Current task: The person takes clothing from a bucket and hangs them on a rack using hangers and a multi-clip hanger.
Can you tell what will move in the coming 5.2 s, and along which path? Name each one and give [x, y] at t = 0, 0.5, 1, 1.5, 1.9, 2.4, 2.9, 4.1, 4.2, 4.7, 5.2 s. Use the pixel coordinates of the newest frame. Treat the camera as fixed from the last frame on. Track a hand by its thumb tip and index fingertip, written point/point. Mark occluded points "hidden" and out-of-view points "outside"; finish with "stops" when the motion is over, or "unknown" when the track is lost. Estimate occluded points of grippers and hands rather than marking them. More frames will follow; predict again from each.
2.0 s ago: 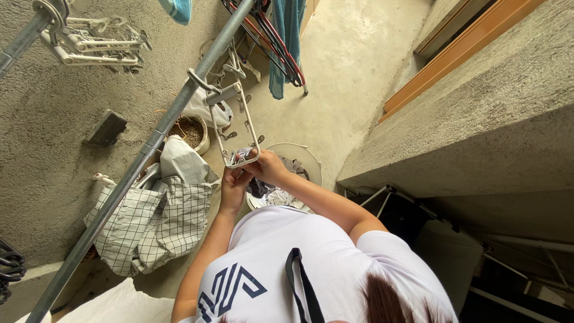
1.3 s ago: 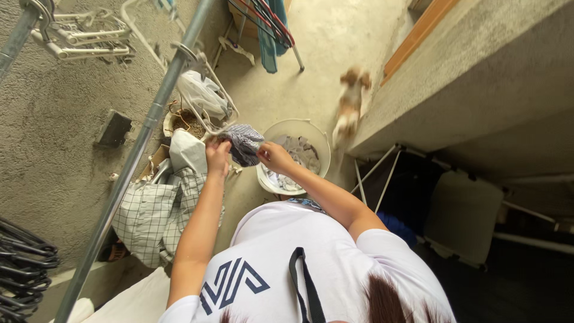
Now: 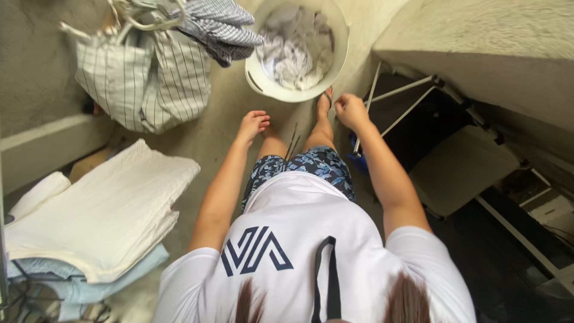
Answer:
white shirt with green print: [309, 70] [303, 68] [317, 60] [306, 74] [268, 84] [161, 181] [176, 151] [202, 149] [196, 152] [195, 144] [200, 186]
left hand: [262, 114]/[265, 111] [273, 120]/[275, 119] [277, 115]/[279, 114] [298, 85]/[297, 78] [196, 145]/[204, 144] [77, 258]/[96, 259] [185, 161]/[188, 145] [183, 150]/[189, 153] [164, 163]/[164, 162] [185, 162]/[179, 164] [175, 180]/[175, 174]
right hand: [336, 104]/[338, 103] [308, 81]/[304, 78] [308, 82]/[310, 81] [295, 87]/[284, 92] outside [168, 2]/[182, 25] [125, 151]/[108, 123] [166, 151]/[162, 144] [172, 154]/[168, 144] [66, 78]/[78, 72] [51, 65]/[66, 60]

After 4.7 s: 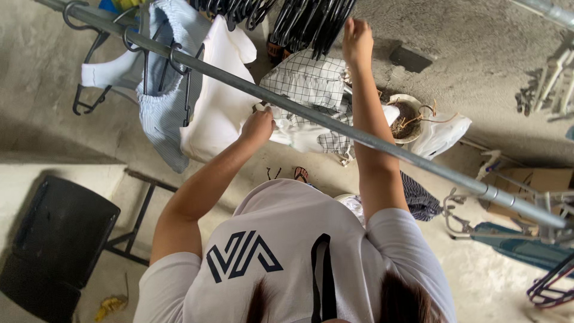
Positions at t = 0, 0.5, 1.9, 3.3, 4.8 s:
white shirt with green print: [300, 133] [250, 141] [294, 116] [306, 130] [207, 75]
black plastic hanger: [345, 18] [349, 28] [341, 124] [312, 102] [221, 75]
left hand: [274, 121]/[270, 114] [249, 109]/[251, 106] [288, 101]/[281, 91] [263, 68]/[269, 61] [303, 188]/[303, 187]
right hand: [350, 20]/[350, 26] [365, 13]/[366, 23] [353, 149]/[359, 153] [335, 158]/[341, 154] [326, 220]/[326, 218]

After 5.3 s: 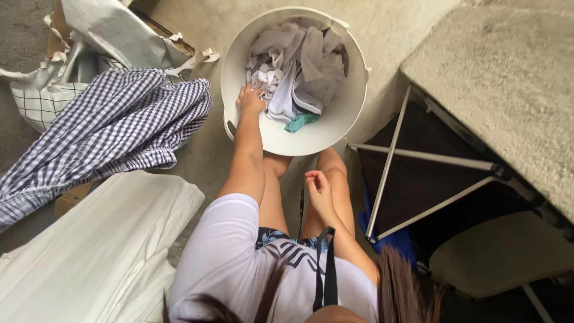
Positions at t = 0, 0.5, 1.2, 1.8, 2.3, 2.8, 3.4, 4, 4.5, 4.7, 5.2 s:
white tank top: [265, 81] [259, 166] outside hidden outside outside [113, 322] [104, 294] [65, 284] [75, 268] outside
left hand: [265, 101]/[265, 88] [224, 159]/[243, 140] outside/[186, 307] [171, 193]/[167, 169] outside outside/[101, 315] [101, 311]/[116, 290] outside outside outside outside
right hand: [308, 178]/[307, 176] [313, 188]/[310, 178] outside outside unknown

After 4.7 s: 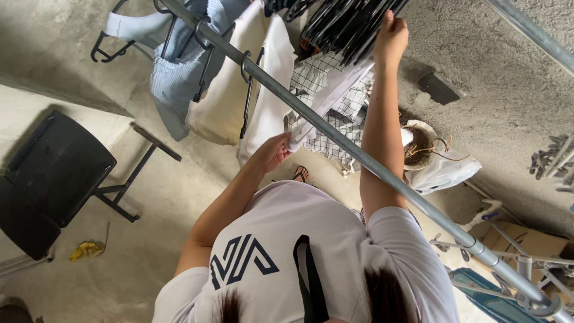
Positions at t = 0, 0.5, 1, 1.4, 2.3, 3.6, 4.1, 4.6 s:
white tank top: [327, 103] [317, 124] [311, 145] [294, 131] [324, 131] [263, 54] stops
black plastic hanger: [377, 31] [373, 94] [368, 134] [344, 109] [341, 112] hidden [278, 41] [278, 41]
left hand: [286, 133]/[295, 133] [306, 122]/[310, 111] [310, 131]/[313, 118] [280, 95]/[280, 94] [277, 119]/[279, 120] [279, 153]/[287, 142] [325, 185]/[324, 183] [353, 171]/[353, 170]
right hand: [389, 13]/[381, 29] [356, 102]/[356, 104] [337, 125]/[336, 126] [319, 155]/[327, 150] [328, 141]/[325, 136] [316, 172]/[323, 166] [339, 215]/[339, 213] [333, 199]/[333, 197]

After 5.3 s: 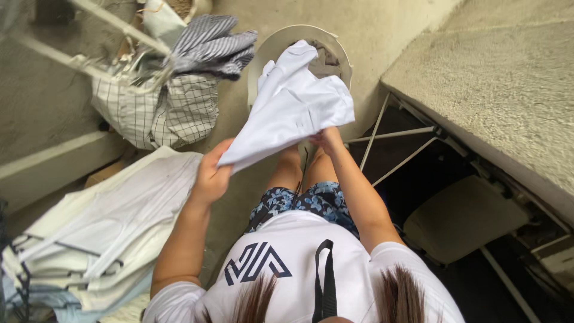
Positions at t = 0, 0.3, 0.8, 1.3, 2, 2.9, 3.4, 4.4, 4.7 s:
white polo with navy trim: [291, 103] [261, 195] [210, 229] [169, 258] [203, 187] [215, 219] [168, 230] [185, 241] [180, 259]
black plastic hanger: hidden hidden hidden hidden hidden [21, 108] [263, 246] outside outside
left hand: [231, 161]/[240, 143] outside [186, 251]/[179, 236] [174, 239]/[150, 237] [182, 229]/[184, 217] [210, 221]/[202, 215] [180, 231]/[144, 223] outside outside
right hand: [315, 118]/[309, 116] [285, 130]/[276, 118] [243, 226]/[216, 226] [158, 273]/[110, 276] [198, 130]/[181, 115] [57, 113]/[67, 109] [325, 262]/[325, 252] [254, 157]/[246, 156] [233, 135]/[236, 154]

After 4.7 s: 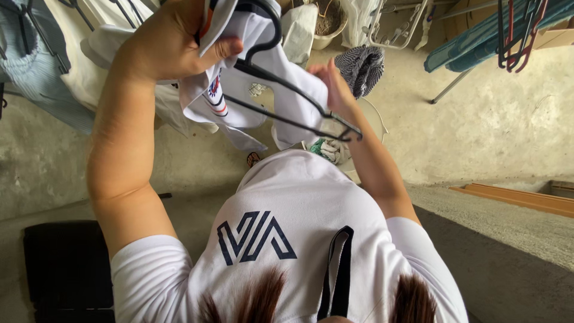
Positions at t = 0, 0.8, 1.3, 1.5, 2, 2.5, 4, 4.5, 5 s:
white polo with navy trim: [251, 81] [239, 90] [249, 83] [260, 83] [262, 64] [260, 63] [279, 79] [342, 101] [328, 58]
black plastic hanger: [265, 85] [247, 113] [203, 126] [214, 102] [224, 61] [206, 55] [255, 52] [338, 80] [323, 14]
left hand: [240, 52]/[213, 33] [197, 74]/[178, 14] [156, 95]/[134, 30] [167, 80]/[156, 35] [208, 59]/[195, 41] [191, 41]/[187, 32] [231, 39]/[210, 28] [309, 88]/[304, 68] [289, 35]/[273, 16]
right hand: [331, 69]/[309, 83] [306, 130]/[304, 110] [358, 96]/[342, 82] [358, 74]/[351, 56] [295, 139]/[274, 117] [379, 27]/[398, 31] [328, 82]/[334, 83] [419, 120]/[420, 121] [382, 77]/[384, 75]

